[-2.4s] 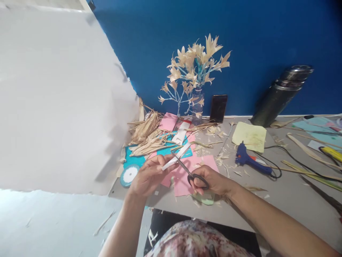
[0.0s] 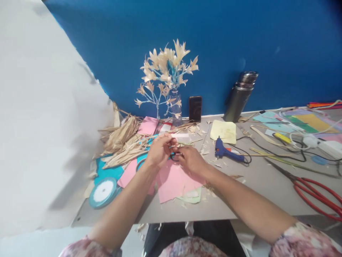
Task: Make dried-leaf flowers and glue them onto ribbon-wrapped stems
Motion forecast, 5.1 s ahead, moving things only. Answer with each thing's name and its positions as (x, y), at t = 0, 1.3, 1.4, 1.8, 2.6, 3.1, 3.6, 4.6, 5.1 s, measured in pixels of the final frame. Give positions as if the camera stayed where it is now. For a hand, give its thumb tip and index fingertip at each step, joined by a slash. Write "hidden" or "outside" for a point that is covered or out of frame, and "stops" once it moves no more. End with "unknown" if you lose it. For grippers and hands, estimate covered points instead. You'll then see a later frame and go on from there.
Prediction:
small black scissors: (175, 153) (185, 142) stops
short white tape strip: (180, 136) (184, 146) (185, 145) (183, 148) (186, 150) (186, 148) (185, 150) (187, 147) hidden
left hand: (173, 139)/(170, 139) (182, 145)/(183, 149) (181, 144)/(184, 147) (184, 150)/(182, 151) (180, 150)/(179, 151) (186, 151)/(185, 151) (186, 151)/(184, 154) (187, 149)/(183, 150) (226, 159)/(219, 156)
right hand: (176, 156)/(173, 157) (185, 146)/(187, 151) (187, 145)/(190, 150) (185, 148)/(187, 153) (189, 144)/(186, 152) (185, 147)/(189, 153) (185, 148)/(190, 155) (185, 145)/(189, 150) (246, 134)/(242, 137)

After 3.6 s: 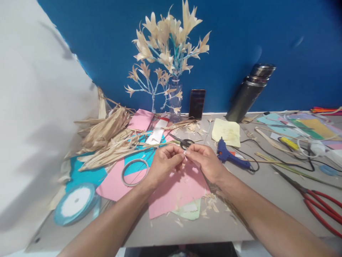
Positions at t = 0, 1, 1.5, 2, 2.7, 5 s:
short white tape strip: (185, 153) (188, 150) hidden hidden (259, 225) (290, 215)
left hand: (186, 155)/(183, 158) (188, 153)/(183, 153) (246, 175)/(234, 168) (294, 193)/(243, 189) (259, 232)/(253, 237) (280, 204)/(284, 217)
right hand: (185, 151)/(190, 160) (187, 148)/(190, 154) (285, 142)/(272, 146) outside (265, 235)/(270, 248) outside

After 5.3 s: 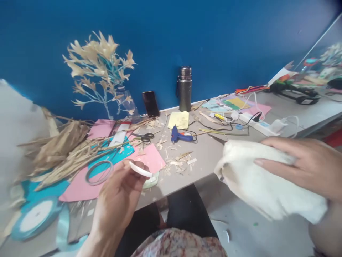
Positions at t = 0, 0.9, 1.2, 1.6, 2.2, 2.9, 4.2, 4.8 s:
short white tape strip: (141, 170) (149, 170) (153, 174) (167, 184) (157, 177) (156, 164) (140, 140) (134, 134)
cream cloth: (265, 180) (199, 162) (198, 162) (237, 162) (192, 165) stops
left hand: (134, 162)/(136, 169) (144, 160)/(146, 167) (148, 164)/(150, 171) (163, 166)/(162, 172) (151, 164)/(150, 171) (154, 152)/(150, 157) (133, 137)/(133, 140) (131, 136)/(135, 138)
right hand: (252, 163)/(252, 153) (207, 147)/(207, 142) (198, 145)/(196, 136) (230, 117)/(220, 118) (156, 109)/(158, 116) (147, 129)/(147, 141) (139, 123)/(142, 133) (134, 133)/(140, 139)

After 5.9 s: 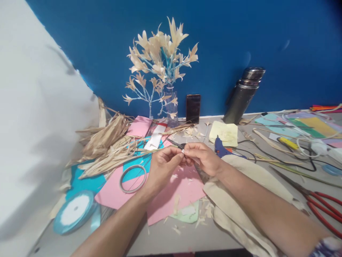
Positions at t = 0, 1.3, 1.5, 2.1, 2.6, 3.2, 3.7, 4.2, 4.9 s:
short white tape strip: (183, 151) (183, 152) (183, 153) (182, 155) (180, 154) (182, 153) (180, 157) stops
left hand: (185, 155)/(185, 158) (185, 155)/(185, 160) (184, 155)/(184, 160) (185, 156)/(184, 160) (181, 158)/(180, 159) (177, 155)/(175, 157) (177, 159)/(179, 161) stops
right hand: (183, 152)/(186, 158) (182, 154)/(187, 160) (182, 154)/(186, 160) (182, 156)/(186, 160) (180, 155)/(184, 163) (187, 144)/(188, 150) (185, 154)/(183, 159) stops

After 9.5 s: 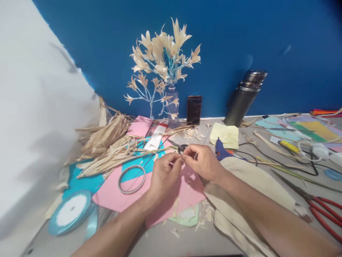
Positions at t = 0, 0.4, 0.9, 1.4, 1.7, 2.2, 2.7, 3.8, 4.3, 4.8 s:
short white tape strip: (182, 157) (184, 160) (182, 158) (185, 162) (185, 166) (183, 158) (184, 158) (183, 160) (181, 161) (181, 163)

